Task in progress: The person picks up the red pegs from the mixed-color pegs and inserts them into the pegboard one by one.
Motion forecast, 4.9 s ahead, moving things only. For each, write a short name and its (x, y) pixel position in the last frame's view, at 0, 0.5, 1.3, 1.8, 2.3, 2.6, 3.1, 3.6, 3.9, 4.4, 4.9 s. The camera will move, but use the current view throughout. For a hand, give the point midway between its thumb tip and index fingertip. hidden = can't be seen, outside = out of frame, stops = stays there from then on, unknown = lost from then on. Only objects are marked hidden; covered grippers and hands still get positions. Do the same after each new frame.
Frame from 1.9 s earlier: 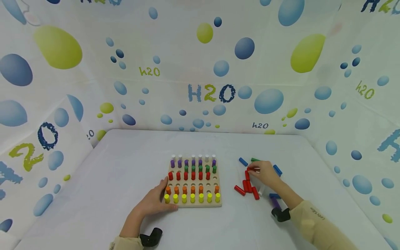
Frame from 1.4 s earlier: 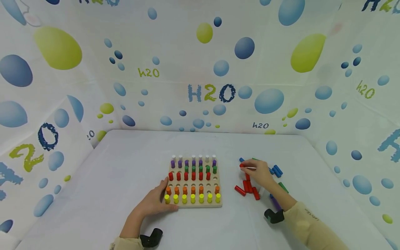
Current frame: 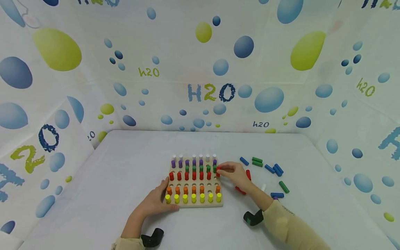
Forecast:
red peg: (249, 175) (249, 175) (249, 175) (249, 175) (249, 175) (249, 175) (249, 175) (247, 176) (247, 175) (245, 167) (235, 164)
right hand: (212, 170) (211, 172) (213, 171) (228, 165) (238, 166) (241, 167) (243, 172) (241, 173) (241, 173) (238, 165) (231, 161)

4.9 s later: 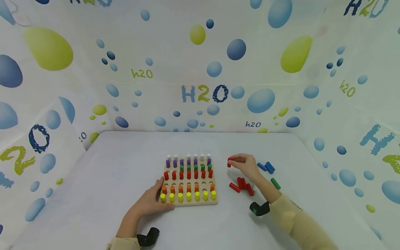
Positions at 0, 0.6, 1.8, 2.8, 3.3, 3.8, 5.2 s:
red peg: (229, 162) (214, 161) (176, 171) (166, 177) (166, 182) stops
right hand: (225, 160) (209, 159) (170, 169) (161, 181) (163, 178) (179, 174) (226, 182)

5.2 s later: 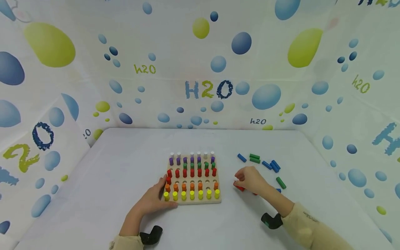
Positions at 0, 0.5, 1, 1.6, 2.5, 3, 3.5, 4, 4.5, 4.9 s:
red peg: (239, 186) (237, 183) (236, 178) (230, 169) (205, 170) (191, 171) (177, 175) (177, 178) stops
right hand: (230, 181) (230, 183) (229, 179) (224, 167) (200, 166) (185, 168) (173, 172) (171, 177) (171, 179) (177, 173)

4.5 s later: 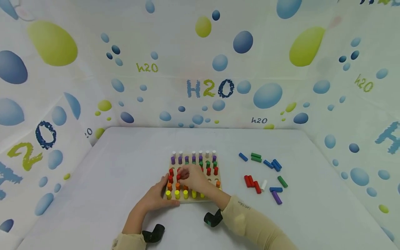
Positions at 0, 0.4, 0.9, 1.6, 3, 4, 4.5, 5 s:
red peg: (248, 181) (248, 181) (248, 181) (248, 181) (249, 183) (241, 176) (229, 169) (208, 173)
right hand: (173, 178) (178, 172) (197, 166) (224, 166) (240, 179) (233, 173) (223, 167) (203, 171)

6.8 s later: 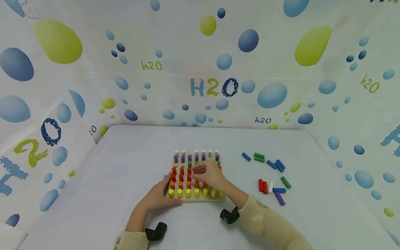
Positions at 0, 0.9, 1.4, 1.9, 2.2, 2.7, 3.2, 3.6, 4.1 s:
red peg: (261, 185) (261, 185) (261, 185) (261, 185) (261, 185) (262, 189) (259, 192) (256, 183) (240, 170)
right hand: (186, 173) (221, 167) (240, 170) (251, 179) (253, 181) (254, 183) (254, 187) (249, 183) (234, 169)

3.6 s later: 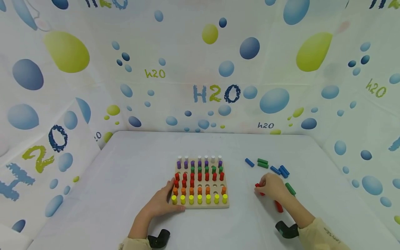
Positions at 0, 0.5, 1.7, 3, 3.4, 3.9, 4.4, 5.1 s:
red peg: (260, 189) (243, 175) (200, 179) (200, 183) stops
right hand: (253, 188) (238, 175) (195, 178) (197, 179) (211, 174) (242, 175) (261, 186) (271, 199)

